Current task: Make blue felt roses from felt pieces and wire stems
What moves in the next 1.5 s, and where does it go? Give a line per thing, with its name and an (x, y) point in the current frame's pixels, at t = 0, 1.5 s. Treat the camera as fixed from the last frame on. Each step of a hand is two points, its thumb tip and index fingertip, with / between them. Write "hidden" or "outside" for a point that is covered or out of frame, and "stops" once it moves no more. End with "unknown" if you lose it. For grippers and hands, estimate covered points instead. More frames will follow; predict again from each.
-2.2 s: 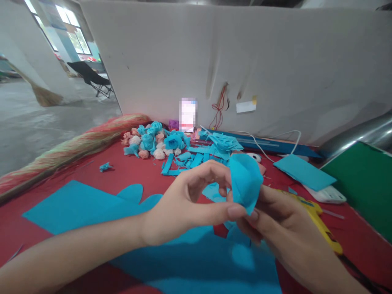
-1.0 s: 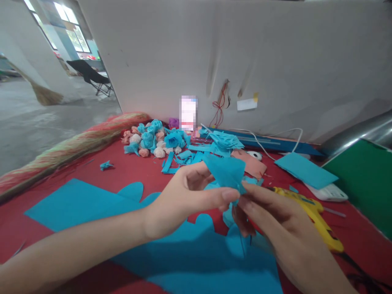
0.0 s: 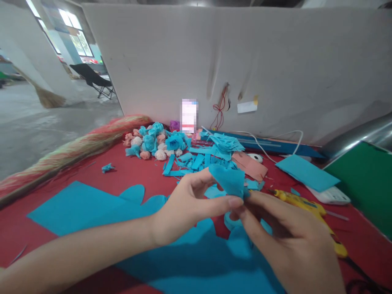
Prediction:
blue felt rose on wire stem: (230, 182) (235, 190)
yellow hot glue gun: (311, 208) (317, 216)
left hand: (244, 203)/(242, 196) (247, 203)/(228, 210)
right hand: (242, 206)/(237, 213) (309, 219)/(311, 216)

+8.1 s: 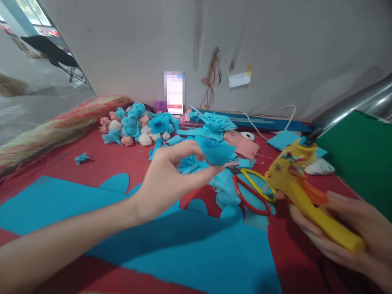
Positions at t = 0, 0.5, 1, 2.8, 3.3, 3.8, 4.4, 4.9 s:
blue felt rose on wire stem: (216, 152) (179, 105) (190, 120) hidden (193, 144) (190, 139) (196, 144) (202, 147)
yellow hot glue gun: (300, 192) (301, 185) (302, 177) stops
left hand: (225, 170)/(217, 169) (188, 119)/(181, 130) (209, 137)/(176, 168) unknown

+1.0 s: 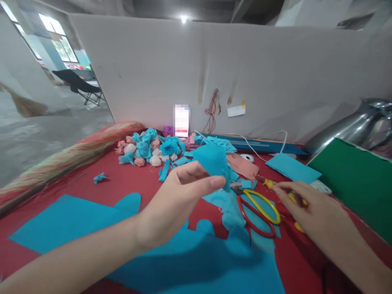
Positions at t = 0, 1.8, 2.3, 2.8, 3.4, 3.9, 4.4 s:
blue felt rose on wire stem: (212, 163) (215, 178) (215, 178) (214, 176) (214, 176) (220, 180) (224, 181)
left hand: (224, 175)/(204, 191) (241, 197)/(208, 202) (235, 196)/(210, 205) (234, 194)/(213, 203) (234, 193)/(213, 205) (238, 197)/(224, 205) (239, 203)/(222, 213)

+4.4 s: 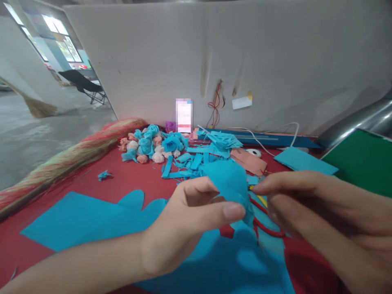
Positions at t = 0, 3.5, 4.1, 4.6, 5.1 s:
blue felt rose on wire stem: (229, 181) (238, 196) (217, 166) stops
left hand: (250, 210)/(228, 219) (260, 228)/(249, 221) (229, 178)/(209, 189) (227, 175)/(209, 185) (228, 176)/(208, 185)
right hand: (272, 191)/(261, 198) (300, 175)/(294, 188) (250, 155)/(250, 167) (244, 157)/(239, 162) (241, 159)/(236, 167)

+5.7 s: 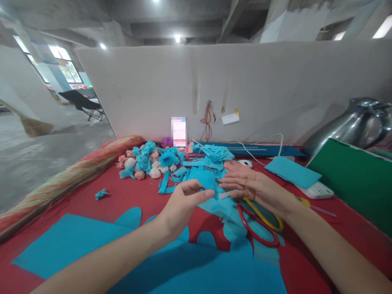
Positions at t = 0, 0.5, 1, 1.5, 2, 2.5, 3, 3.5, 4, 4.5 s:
blue felt rose on wire stem: (203, 180) (204, 181) (204, 181) (204, 180) (205, 181) (205, 181) (208, 189) (210, 191) (213, 185) (215, 197)
left hand: (215, 190)/(203, 198) (215, 192)/(206, 197) (215, 191)/(208, 195) (215, 192)/(205, 198) (216, 193)/(201, 200) (216, 193)/(207, 198) (220, 202)/(211, 209) (223, 207)/(222, 214) (224, 212)/(225, 197) (214, 206)/(219, 210)
right hand: (229, 178)/(222, 174) (229, 179)/(228, 181) (227, 175)/(220, 178) (225, 183)/(225, 185) (246, 162)/(256, 178) (244, 172)/(247, 185) (227, 191)/(221, 209) (218, 207)/(213, 213) (224, 203)/(222, 202) (215, 204)/(212, 196)

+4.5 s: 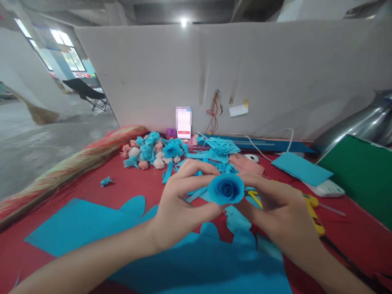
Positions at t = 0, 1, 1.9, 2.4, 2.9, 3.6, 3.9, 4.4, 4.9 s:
blue felt rose on wire stem: (227, 189) (224, 184) (227, 192) (234, 201) (232, 208) (244, 217) (240, 223) (236, 207) (228, 215)
left hand: (224, 198)/(231, 202) (231, 195)/(235, 196) (230, 199)/(236, 194) (231, 205)/(241, 193) (240, 209)/(248, 202) (229, 209)/(241, 203) (229, 206)/(240, 205) (235, 203)/(235, 199) (239, 208)/(239, 197)
right hand: (226, 196)/(224, 187) (227, 192)/(222, 192) (231, 190)/(218, 188) (230, 192)/(219, 194) (230, 196)/(215, 196) (232, 197)/(219, 199) (232, 198)/(218, 202) (228, 196)/(221, 200) (238, 192)/(228, 196)

